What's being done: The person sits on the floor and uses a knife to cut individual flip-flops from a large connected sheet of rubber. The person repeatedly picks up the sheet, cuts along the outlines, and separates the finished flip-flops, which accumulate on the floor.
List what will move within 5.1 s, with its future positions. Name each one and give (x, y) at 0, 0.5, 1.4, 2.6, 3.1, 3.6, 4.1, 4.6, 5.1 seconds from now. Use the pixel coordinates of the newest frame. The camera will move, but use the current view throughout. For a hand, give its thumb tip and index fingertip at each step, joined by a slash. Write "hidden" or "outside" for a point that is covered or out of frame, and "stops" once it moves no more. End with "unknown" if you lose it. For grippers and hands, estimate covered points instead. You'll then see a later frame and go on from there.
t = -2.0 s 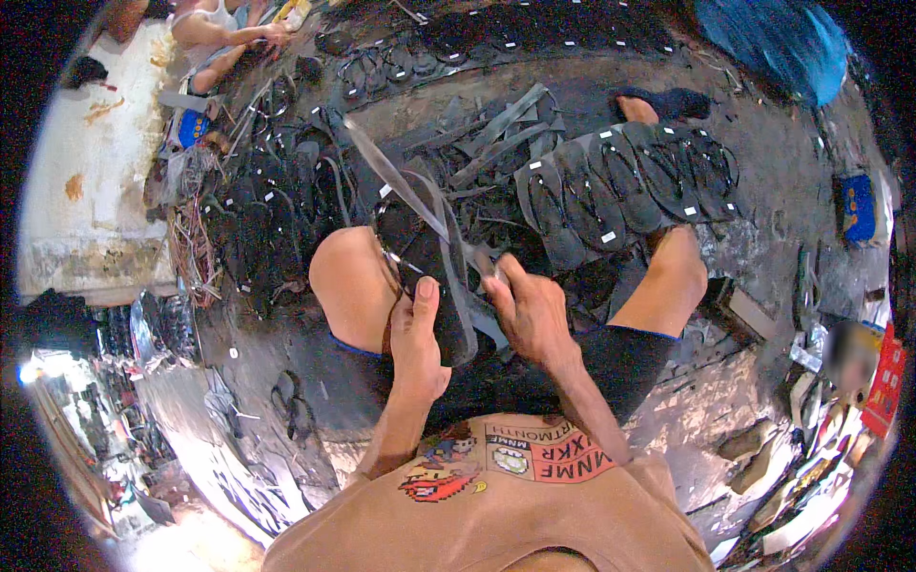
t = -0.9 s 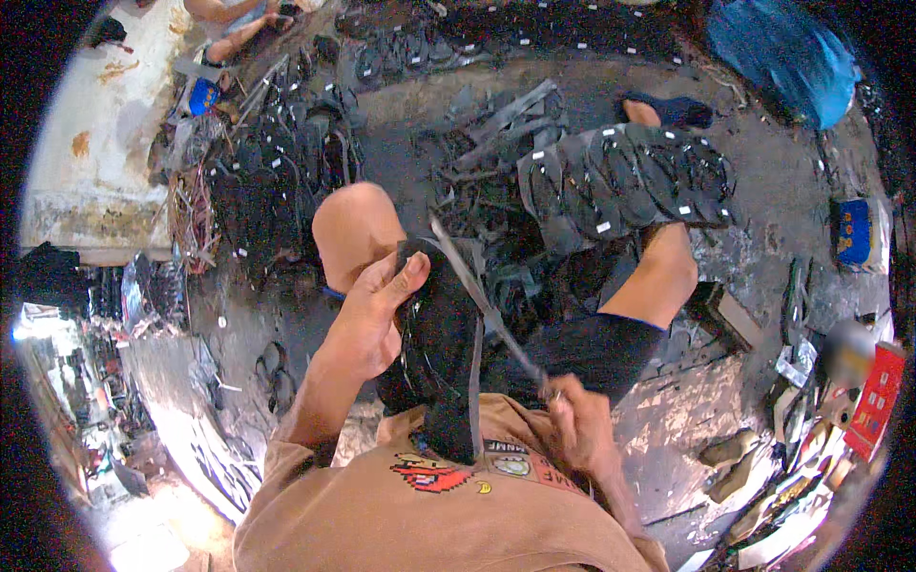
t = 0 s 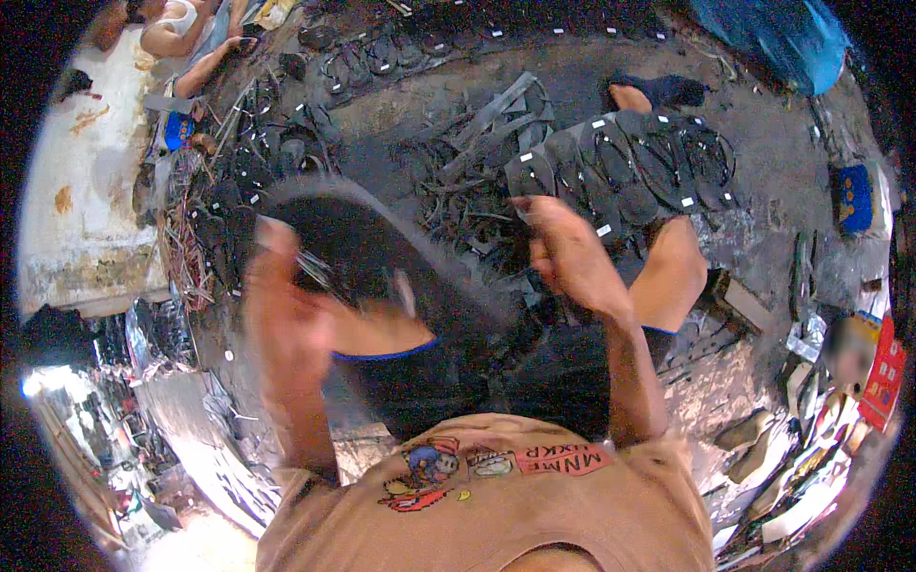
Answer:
long knife: (512, 193) (541, 347) (463, 291) (464, 256) (770, 316) (610, 246) (515, 223) (483, 162) (504, 147)
rubber sheet of connected flip-flops: (623, 172) (623, 172) (623, 172) (623, 172) (623, 172) (597, 168) (590, 170) (593, 176) (585, 165)
black flip-flop: (379, 265) (428, 277) (413, 289) (430, 300) hidden hidden hidden hidden hidden
left hand: (357, 266)/(358, 245) (453, 297)/(440, 270) (451, 366)/(434, 311) (459, 356)/(449, 325) (526, 212)/(505, 214) (502, 178)/(497, 186) (497, 185)/(494, 191) (492, 194)/(495, 205) (482, 178)/(484, 188)
right hand: (525, 222)/(509, 203) (574, 419)/(570, 409) (529, 377)/(533, 372) (491, 282)/(487, 287) (757, 334)/(732, 326) (594, 315)/(593, 310) (528, 276)/(532, 296) (508, 236)/(521, 230) (501, 210)/(511, 195)

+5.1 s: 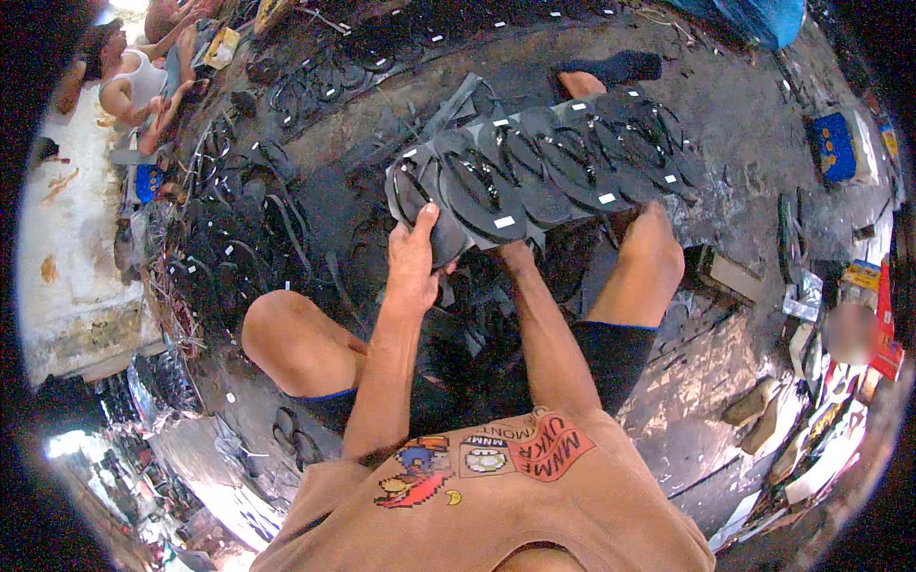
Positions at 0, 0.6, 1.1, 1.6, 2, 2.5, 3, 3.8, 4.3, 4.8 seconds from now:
long knife: (455, 166) (483, 137) (518, 171) (470, 385) (346, 319) (595, 347) (471, 296) (382, 289) (495, 170) (484, 399)
rubber sheet of connected flip-flops: (544, 169) (578, 165) stops
black flip-flop: hidden (359, 263) (415, 355) (426, 416) (422, 414) (382, 252) (410, 288) (391, 322) (437, 326) (423, 408)
left hand: (434, 204)/(440, 211) (385, 352)/(354, 317) (349, 335)/(362, 307) (375, 379)/(382, 356) (392, 376)/(389, 347) (406, 312)/(398, 286) (457, 364)/(437, 324) (408, 380)/(400, 357) (442, 382)/(398, 330) (353, 359)/(381, 346)
right hand: (466, 226)/(475, 209) (436, 213)/(431, 223) (527, 306)/(514, 270) (524, 443)/(537, 433) (432, 337)/(427, 312) (601, 356)/(573, 333) (538, 375)/(549, 368) (458, 354)/(466, 349) (437, 310)/(445, 294) (538, 459)/(541, 442)

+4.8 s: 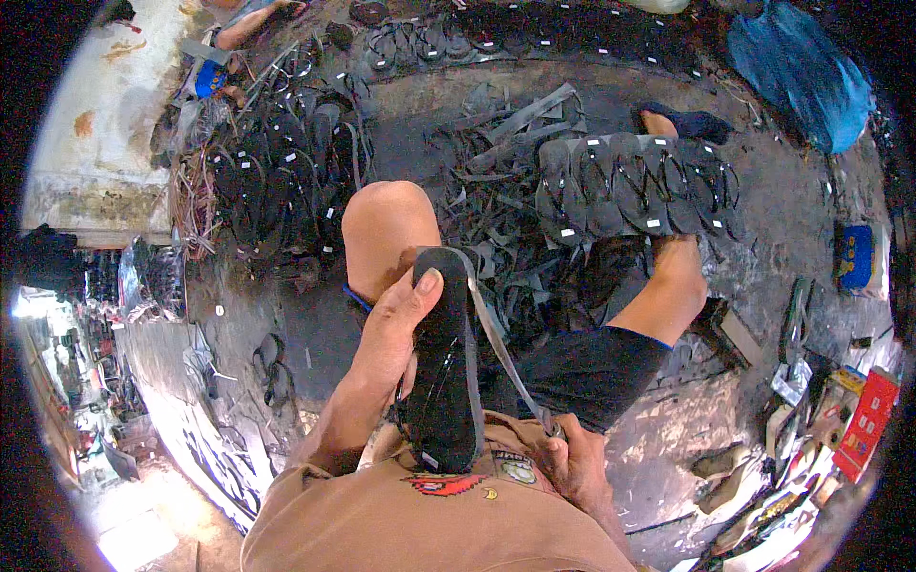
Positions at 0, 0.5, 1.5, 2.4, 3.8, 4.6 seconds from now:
long knife: (510, 365) (452, 255) (547, 310) (751, 398) (700, 359) (693, 303)
black flip-flop: (444, 360) (435, 365) (431, 218) hidden (325, 194) (325, 194)
left hand: (431, 270)/(453, 271) (452, 279)/(451, 256) (490, 257)/(482, 235) (523, 204)/(500, 197) (568, 171)/(545, 169) (570, 195)/(558, 157)
right hand: (546, 435)/(550, 422) (541, 291)/(540, 269) (566, 390)/(569, 382) (745, 404)/(743, 394) (666, 391)/(685, 382) (678, 307)/(690, 294)

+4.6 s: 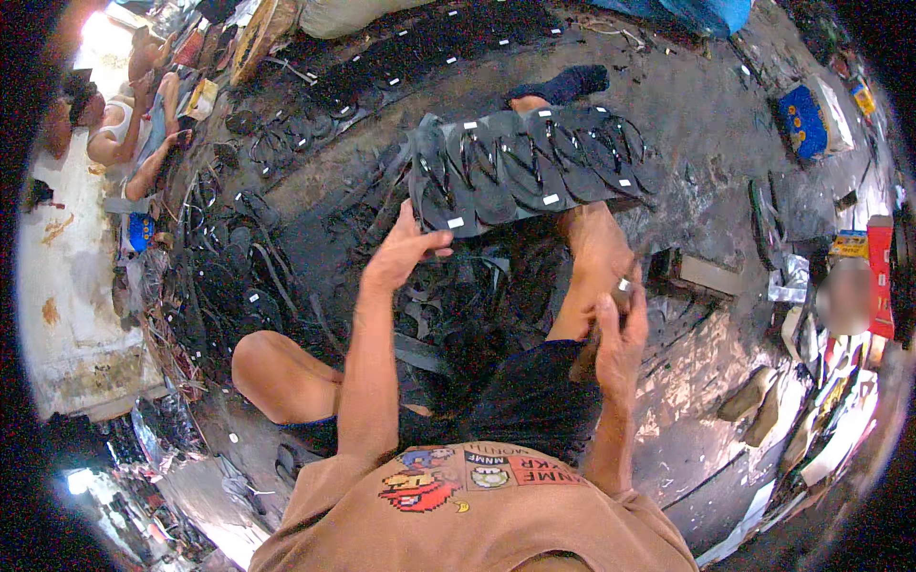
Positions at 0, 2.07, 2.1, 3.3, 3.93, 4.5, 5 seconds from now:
long knife: (624, 283) (470, 244) (470, 241) (440, 101) (438, 377) (435, 396) (350, 360)
rubber sheet of connected flip-flops: (532, 167) (519, 169) (518, 169) (551, 167) stops
black flip-flop: hidden hidden hidden (359, 274) (370, 461) (366, 458) (360, 444)
left hand: (452, 235)/(434, 199) (439, 202)/(426, 207) (439, 204)/(426, 208) (400, 364)/(340, 324) (326, 389)/(360, 384) (323, 389)/(352, 376) (345, 388)/(362, 373)
right hand: (607, 296)/(618, 274) (470, 254)/(478, 269) (469, 250)/(477, 267) (372, 210)/(380, 211) (496, 443)/(500, 424) (492, 456)/(499, 440) (430, 379)/(424, 350)

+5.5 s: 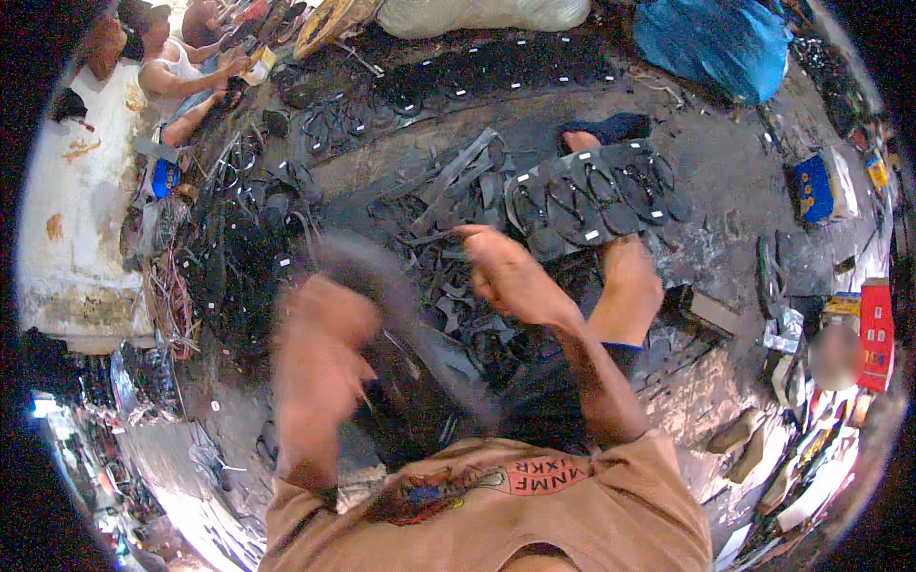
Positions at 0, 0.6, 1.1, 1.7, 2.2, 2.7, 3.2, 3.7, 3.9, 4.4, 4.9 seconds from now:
long knife: (451, 232) (501, 345) (436, 309) (415, 310) (471, 174) (467, 389) (417, 347) (511, 216) (569, 353) (473, 346) (385, 328)
black flip-flop: (408, 336) (382, 262) (395, 314) (392, 312) (414, 307) (421, 418) (423, 432) (322, 219) (372, 286) (386, 319) (386, 337)
left hand: (404, 298)/(399, 278) (398, 265)/(408, 255) (437, 357)/(424, 323) (390, 327)/(396, 325) (444, 370)/(408, 336) (382, 355)/(395, 341) (411, 367)/(412, 355) (309, 321)/(305, 285) (398, 324)/(384, 298) (436, 375)/(412, 339) (424, 400)/(408, 351)
right hand: (469, 254)/(458, 248) (540, 418)/(536, 411) (498, 353)/(499, 357) (472, 364)/(479, 361) (456, 246)/(452, 252) (537, 444)/(528, 444) (491, 396)/(485, 377) (536, 266)/(521, 266) (573, 357)/(553, 335) (536, 404)/(542, 394) (466, 362)/(473, 358)

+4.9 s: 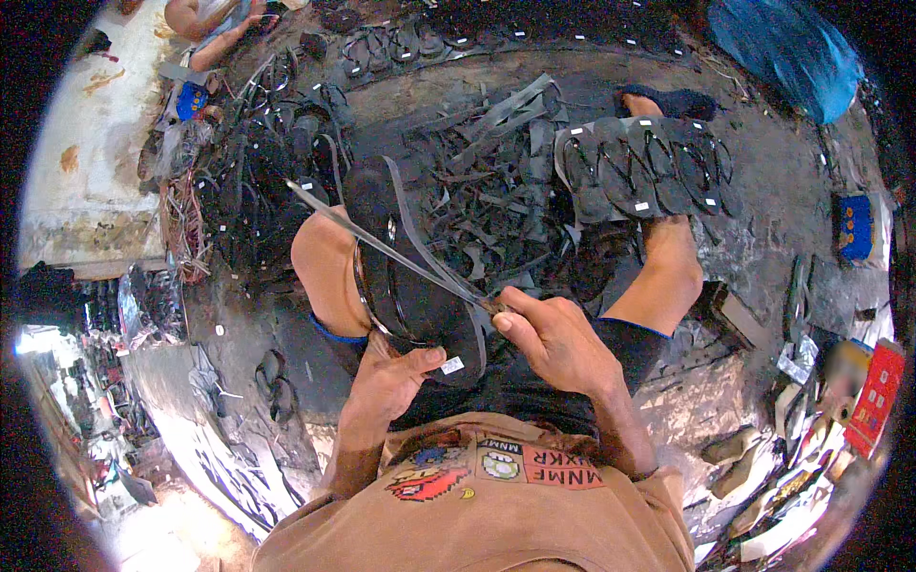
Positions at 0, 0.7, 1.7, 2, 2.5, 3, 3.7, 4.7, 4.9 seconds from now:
long knife: (415, 266) hidden (707, 288) (572, 240) (511, 225) (484, 174) hidden (507, 355) (511, 353)
rubber sheet of connected flip-flops: (647, 169) (647, 169) (613, 165) (552, 165) (541, 164) (547, 163) (537, 162) (577, 177) (577, 177)
black flip-flop: (412, 275) (443, 275) (311, 207) stops
left hand: (445, 353)/(435, 296) (453, 362)/(445, 315) (557, 181)/(526, 183) (484, 196)/(486, 216) (480, 194)/(482, 213) (479, 196)/(484, 219) (457, 195)/(466, 215) (425, 305)/(441, 295) (445, 323)/(452, 308)
right hand: (498, 318)/(506, 315) (502, 148)/(497, 152) (670, 319)/(668, 311) (564, 286)/(564, 282) (525, 267)/(538, 285) (510, 240)/(522, 241) (481, 191)/(492, 171) (545, 439)/(553, 428) (551, 426)/(558, 417)

